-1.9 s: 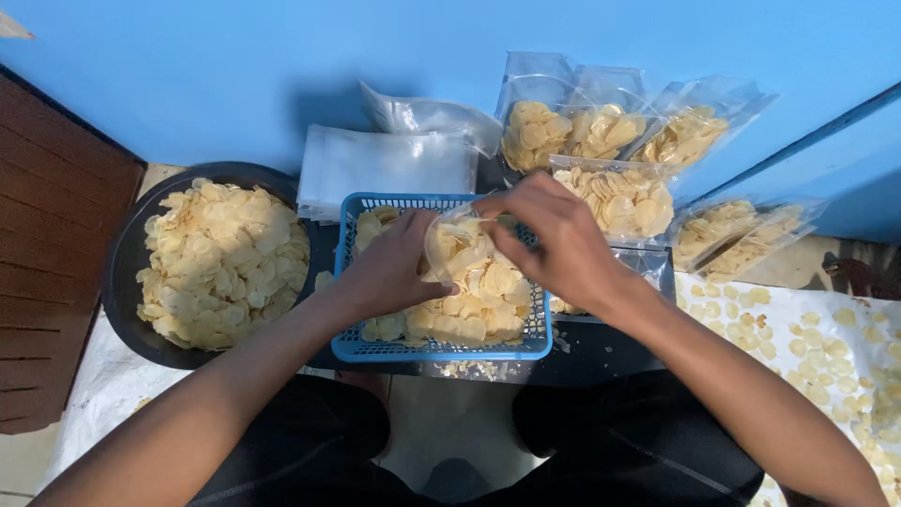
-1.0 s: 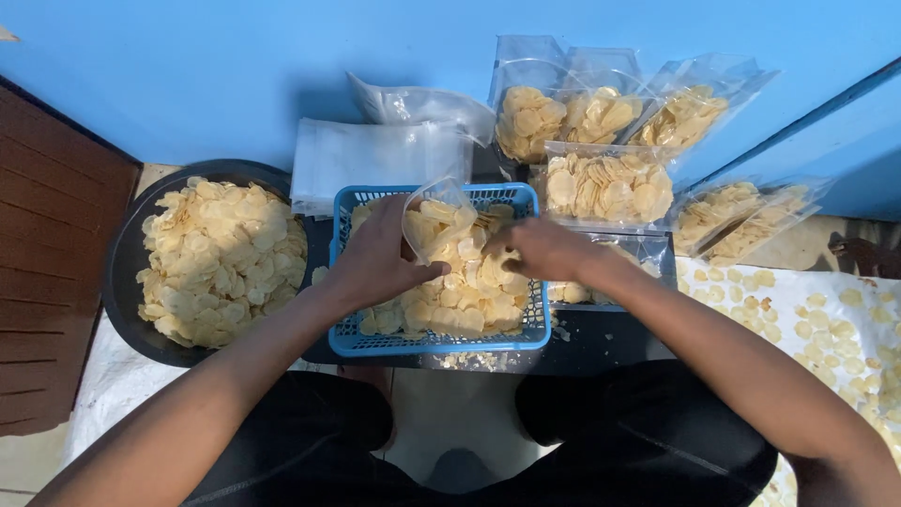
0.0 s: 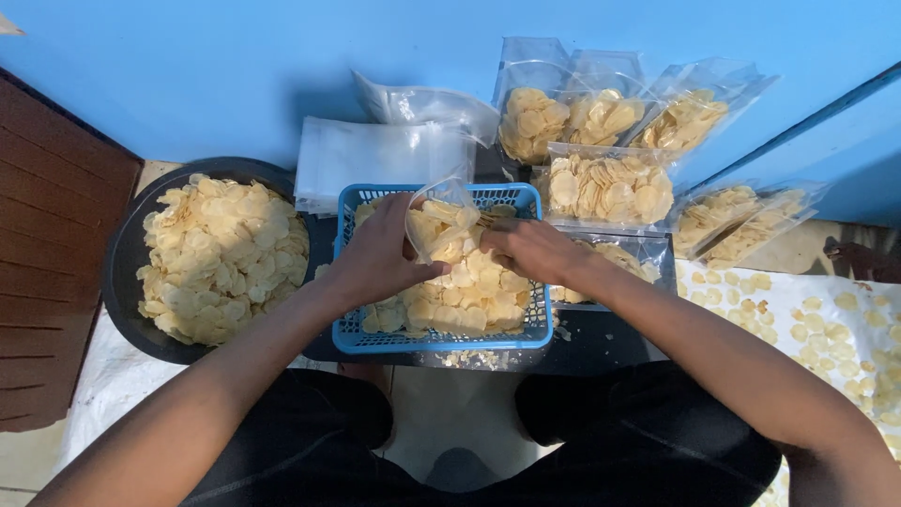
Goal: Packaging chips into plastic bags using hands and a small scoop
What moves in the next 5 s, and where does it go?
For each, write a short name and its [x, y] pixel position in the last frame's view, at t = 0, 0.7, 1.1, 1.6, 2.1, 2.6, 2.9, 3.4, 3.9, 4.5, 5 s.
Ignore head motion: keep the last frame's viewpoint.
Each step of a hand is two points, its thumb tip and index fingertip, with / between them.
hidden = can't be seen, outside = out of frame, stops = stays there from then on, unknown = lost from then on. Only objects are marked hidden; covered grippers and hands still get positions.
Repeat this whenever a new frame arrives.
clear plastic bag of chips: [446, 253] [449, 256] [450, 254] [462, 260] [459, 266] [461, 265] [442, 247] [426, 238] [435, 245] [457, 252] [466, 267]
small stack of yellow chips: hidden hidden hidden hidden hidden hidden hidden hidden [498, 230] [521, 187] hidden
left hand: [443, 269]/[424, 203] [443, 270]/[425, 205] [444, 273]/[426, 207] [455, 275]/[446, 208] [458, 287]/[450, 220] [458, 283]/[450, 212] [446, 251]/[416, 185] [448, 256]/[409, 192] [446, 260]/[421, 189] [450, 274]/[431, 207] [455, 284]/[450, 212]
right hand: [502, 261]/[491, 254] [498, 275]/[495, 262] [510, 257]/[508, 247] [488, 222]/[488, 223] [475, 234]/[484, 242] [469, 230]/[464, 239] [505, 217]/[503, 217] [491, 274]/[492, 262] [503, 237]/[514, 242] [518, 193]/[513, 188] [473, 257]/[479, 250]

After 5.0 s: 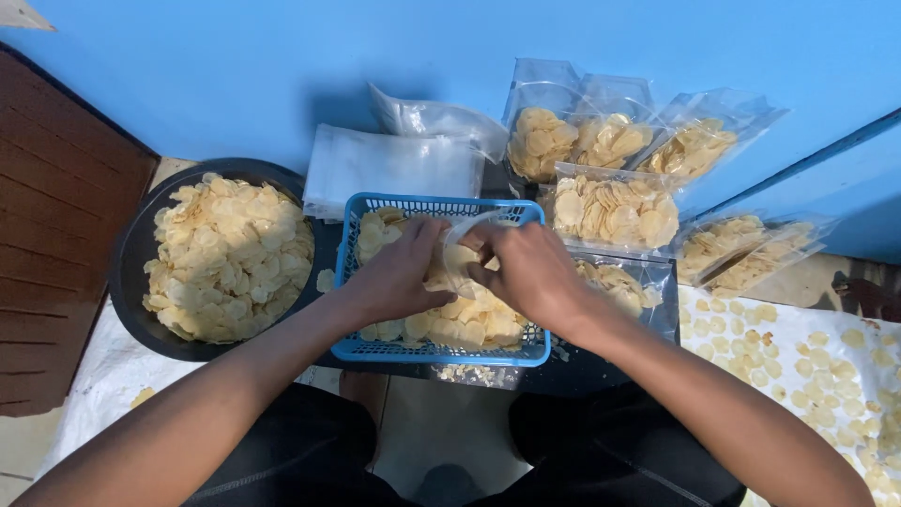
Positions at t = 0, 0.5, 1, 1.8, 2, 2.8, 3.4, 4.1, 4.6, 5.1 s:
clear plastic bag of chips: [465, 282] [465, 280] [462, 280] [428, 257] [422, 255] [455, 273] [461, 278] [453, 274] stops
left hand: [453, 298]/[452, 226] [451, 295]/[454, 231] [446, 285]/[450, 223] [423, 258]/[391, 274] [410, 267]/[387, 295] [410, 284]/[403, 285] [418, 286]/[410, 284] [411, 283]/[397, 290] [411, 280]/[392, 295] [407, 279]/[388, 298]
right hand: [472, 272]/[478, 266] [488, 262]/[483, 274] [470, 241]/[463, 252] [519, 268]/[526, 270] [517, 270]/[526, 266] [521, 263]/[526, 265] [483, 248]/[463, 247] [514, 193]/[498, 185] [507, 240]/[505, 241] [506, 240]/[506, 221]

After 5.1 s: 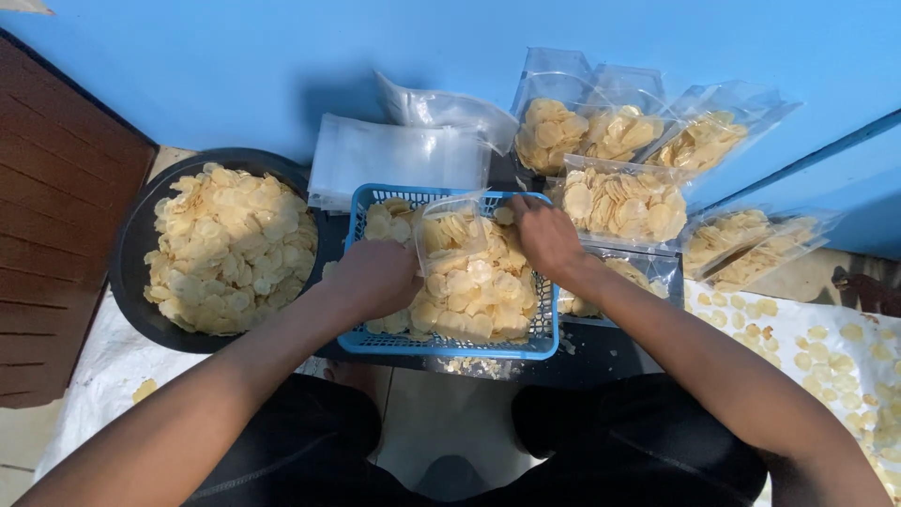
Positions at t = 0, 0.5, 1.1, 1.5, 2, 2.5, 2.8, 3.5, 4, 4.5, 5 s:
pale yellow chip: [504, 215] [503, 208] [501, 197] hidden hidden hidden hidden hidden hidden hidden hidden
right hand: [515, 229]/[515, 210] [501, 229]/[497, 218] [515, 207]/[516, 206] [503, 227]/[490, 225] [461, 262]/[462, 261] [512, 223]/[498, 223] [503, 239]/[494, 229] [511, 223]/[503, 212] [506, 231]/[504, 230] [507, 227]/[511, 221] [525, 181]/[520, 188]

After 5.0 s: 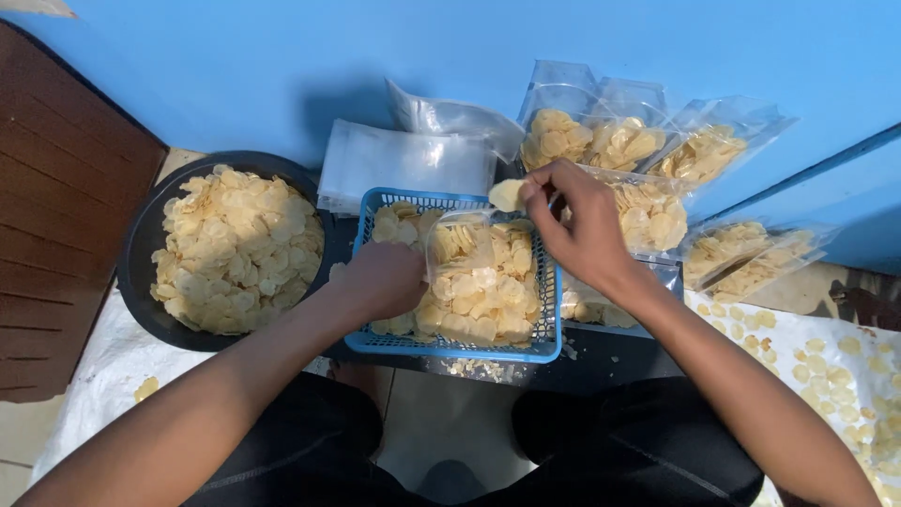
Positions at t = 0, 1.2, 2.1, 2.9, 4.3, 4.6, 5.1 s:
right hand: [531, 187]/[526, 194] [527, 262]/[533, 265] [532, 193]/[515, 180] [488, 258]/[483, 265] [513, 290]/[523, 279] [506, 277]/[523, 274] [526, 287]/[532, 289]

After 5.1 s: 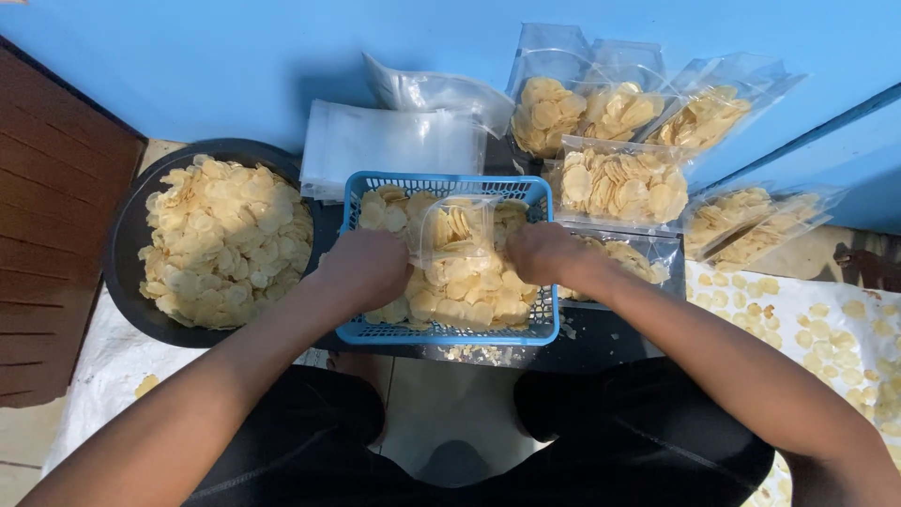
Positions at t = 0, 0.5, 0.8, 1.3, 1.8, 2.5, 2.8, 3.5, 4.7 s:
small stack of yellow chips: hidden [516, 182] [485, 207] [472, 221] hidden hidden hidden hidden hidden
right hand: [520, 268]/[527, 269] [533, 171]/[511, 158] [502, 200]/[488, 191] [491, 218]/[487, 208] [450, 259]/[450, 249] [477, 204]/[466, 216] [500, 224]/[491, 217] [498, 220]/[490, 212] [520, 167]/[511, 143]

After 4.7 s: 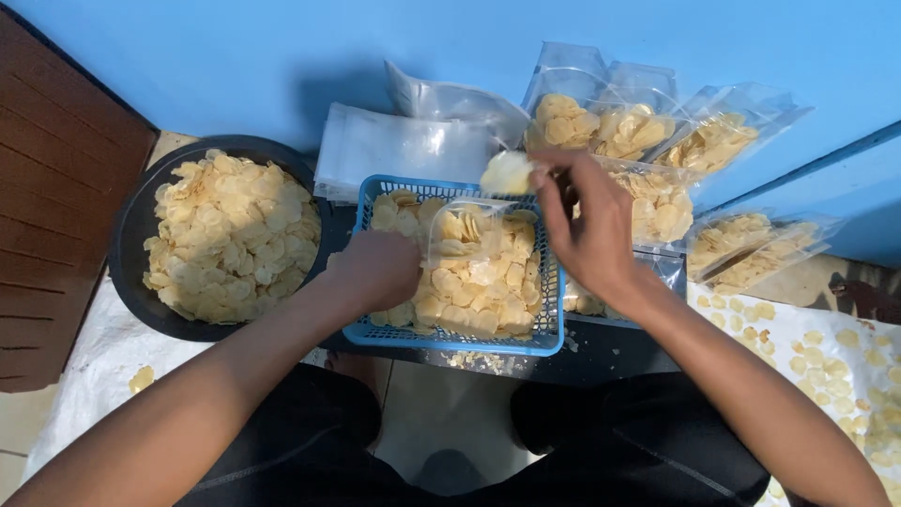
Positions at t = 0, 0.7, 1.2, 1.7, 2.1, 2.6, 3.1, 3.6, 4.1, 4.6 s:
right hand: [540, 179]/[532, 155] [489, 229]/[481, 231] [481, 261]/[481, 254] [497, 241]/[483, 226] [475, 261]/[473, 272] [516, 245]/[504, 240] [493, 251]/[494, 252] [513, 214]/[502, 215] [482, 227]/[480, 229] [485, 233]/[485, 239]

